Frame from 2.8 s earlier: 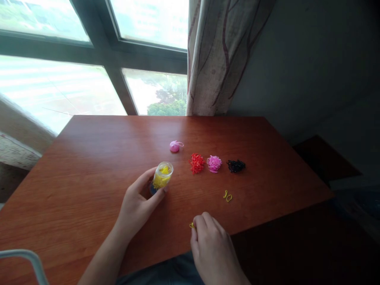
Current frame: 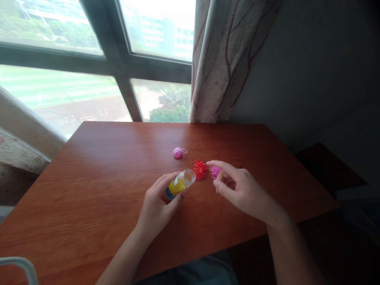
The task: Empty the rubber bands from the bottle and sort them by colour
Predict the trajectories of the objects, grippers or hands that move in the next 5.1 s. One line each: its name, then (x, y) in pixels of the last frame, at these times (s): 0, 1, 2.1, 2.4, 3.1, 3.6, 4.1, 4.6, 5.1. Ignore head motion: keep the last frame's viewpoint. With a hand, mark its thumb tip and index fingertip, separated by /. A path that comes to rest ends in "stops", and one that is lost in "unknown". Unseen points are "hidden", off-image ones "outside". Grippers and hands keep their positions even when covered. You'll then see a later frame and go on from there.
small clear bottle: (180, 184) (175, 182) (191, 187) (191, 187) (189, 186) (189, 186) (188, 184) (185, 185) (186, 190)
bunch of red rubber bands: (200, 169) hidden (213, 165) (212, 166) (209, 168) (207, 169) (204, 170) (205, 168) (208, 169)
left hand: (183, 192)/(184, 177) (180, 192)/(177, 174) (190, 195)/(196, 181) (189, 195)/(195, 180) (188, 194)/(192, 180) (191, 191)/(194, 178) (190, 188)/(193, 175) (189, 190)/(192, 176) (189, 196)/(193, 183)
right hand: (216, 182)/(206, 167) (189, 166)/(192, 167) (220, 144)/(216, 156) (218, 146)/(215, 157) (214, 144)/(211, 159) (217, 146)/(210, 162) (201, 164)/(202, 153) (203, 157)/(203, 153) (208, 148)/(205, 151)

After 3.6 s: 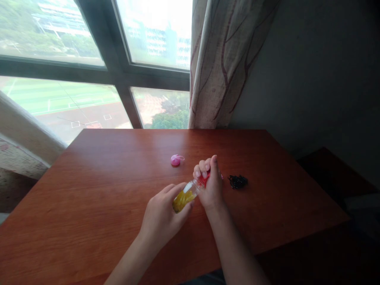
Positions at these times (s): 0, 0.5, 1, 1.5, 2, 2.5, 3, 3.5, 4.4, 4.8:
bunch of red rubber bands: (204, 179) (201, 180) (201, 178) (205, 178) (205, 179) (200, 183) (198, 186) (199, 183) (194, 188) (196, 185)
left hand: (188, 202)/(191, 188) (187, 198)/(190, 184) (186, 200)/(189, 185) (185, 207)/(190, 193) (186, 210)/(190, 199) (190, 204)/(191, 192) (186, 202)/(189, 188) stops
right hand: (214, 155)/(207, 172) (198, 173)/(199, 162) (200, 166)/(199, 162) (206, 156)/(202, 160) (206, 157)/(206, 160) (197, 173)/(197, 161) (194, 181)/(197, 170) (198, 171)/(196, 167) (191, 182)/(193, 168) (200, 169)/(199, 165)

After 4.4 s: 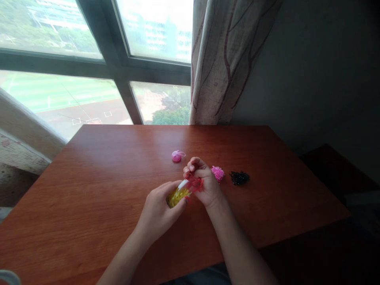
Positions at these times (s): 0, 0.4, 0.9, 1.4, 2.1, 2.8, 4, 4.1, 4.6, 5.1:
small clear bottle: (180, 193) (180, 193) (177, 193) (177, 193) (176, 193) (179, 192) (170, 176) (173, 177) (165, 180) (154, 186)
bunch of red rubber bands: (195, 184) (197, 180) (195, 183) (196, 178) (194, 181) (192, 183) (178, 169) (181, 170) (172, 172) (160, 177)
left hand: (186, 197)/(189, 186) (187, 196)/(189, 183) (184, 198)/(188, 183) (183, 196)/(187, 180) (184, 196)/(186, 179) (184, 198)/(188, 182) (172, 181)/(168, 170) (171, 181)/(169, 170) (173, 185)/(168, 175) (164, 191)/(161, 180)
right hand: (192, 178)/(194, 163) (201, 164)/(200, 161) (193, 178)/(195, 163) (202, 171)/(198, 161) (199, 171)/(197, 161) (198, 164)/(198, 159) (181, 168)/(179, 166) (180, 168)/(177, 167) (187, 168)/(186, 164) (170, 179)/(174, 189)

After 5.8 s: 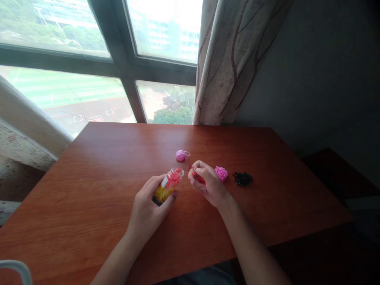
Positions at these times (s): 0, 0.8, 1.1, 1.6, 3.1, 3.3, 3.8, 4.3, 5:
small clear bottle: (167, 186) (181, 193) (182, 194) (179, 193) (175, 193) (174, 194) (173, 192) (173, 190) (161, 184)
bunch of red rubber bands: (173, 178) (190, 186) (190, 186) (189, 184) (185, 183) (184, 185) (182, 184) (180, 182) (163, 177)
left hand: (176, 191)/(174, 181) (181, 200)/(185, 188) (181, 200)/(185, 187) (180, 199)/(184, 186) (181, 197)/(185, 184) (181, 197)/(184, 183) (182, 196)/(184, 181) (181, 195)/(181, 180) (172, 189)/(167, 179)
right hand: (195, 171)/(196, 172) (212, 152)/(213, 163) (212, 152)/(215, 162) (204, 155)/(200, 153) (189, 174)/(187, 153) (186, 178)/(183, 160) (186, 175)/(180, 165) (190, 168)/(171, 164) (192, 180)/(185, 178)

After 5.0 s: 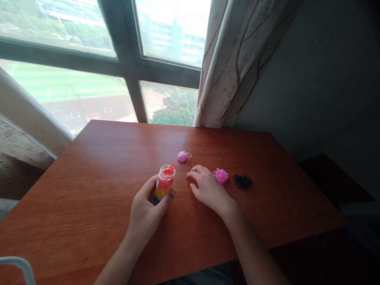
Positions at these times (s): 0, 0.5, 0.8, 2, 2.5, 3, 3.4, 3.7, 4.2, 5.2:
small clear bottle: (164, 184) (165, 185) (165, 186) (167, 188) (167, 188) (173, 191) (174, 192) (174, 193) (184, 201) (183, 198)
bunch of red rubber bands: (166, 177) (168, 177) (169, 178) (172, 180) (172, 180) (181, 184) (183, 187) (182, 189) (176, 205) (177, 201)
red rubber band: (188, 185) (188, 185) (188, 185) (189, 183) (190, 184) (193, 177) hidden hidden hidden hidden
left hand: (175, 190)/(170, 179) (176, 190)/(171, 180) (175, 192)/(171, 180) (176, 192)/(172, 180) (176, 192)/(173, 180) (179, 196)/(180, 183) (178, 196)/(180, 183) (177, 196)/(180, 183) (178, 204)/(188, 191) (180, 203)/(188, 189)
right hand: (194, 181)/(187, 179) (211, 168)/(211, 169) (207, 169)/(206, 171) (192, 183)/(194, 186) (192, 183)/(193, 186) (191, 181)/(191, 180) (193, 183)/(189, 185) (197, 189)/(186, 195) (201, 226)/(198, 222) (208, 228)/(187, 211)

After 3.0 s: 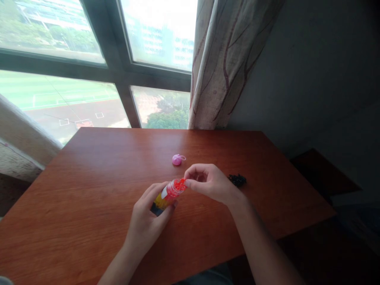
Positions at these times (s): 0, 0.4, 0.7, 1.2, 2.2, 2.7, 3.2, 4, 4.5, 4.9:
small clear bottle: (167, 196) (169, 197) (169, 197) (180, 205) (178, 202) (176, 201) (176, 201) (177, 201) (181, 205) (190, 203)
bunch of red rubber bands: (176, 188) (178, 191) (177, 193) (171, 209) (173, 206) (172, 204) (172, 205) (173, 205) (176, 207) (184, 207)
left hand: (174, 201)/(174, 187) (173, 201)/(175, 187) (173, 201)/(175, 187) (174, 209)/(183, 195) (176, 207)/(183, 193) (177, 205)/(182, 193) (177, 206)/(182, 193) (179, 206)/(183, 193) (181, 209)/(187, 196) (187, 208)/(194, 195)
right hand: (185, 185)/(185, 184) (188, 186)/(183, 189) (192, 192)/(180, 199) (198, 229)/(194, 225) (203, 231)/(183, 215) (221, 175)/(219, 171) (203, 177)/(207, 171) (203, 177)/(206, 182) (218, 161)/(218, 175) (219, 160)/(214, 172)

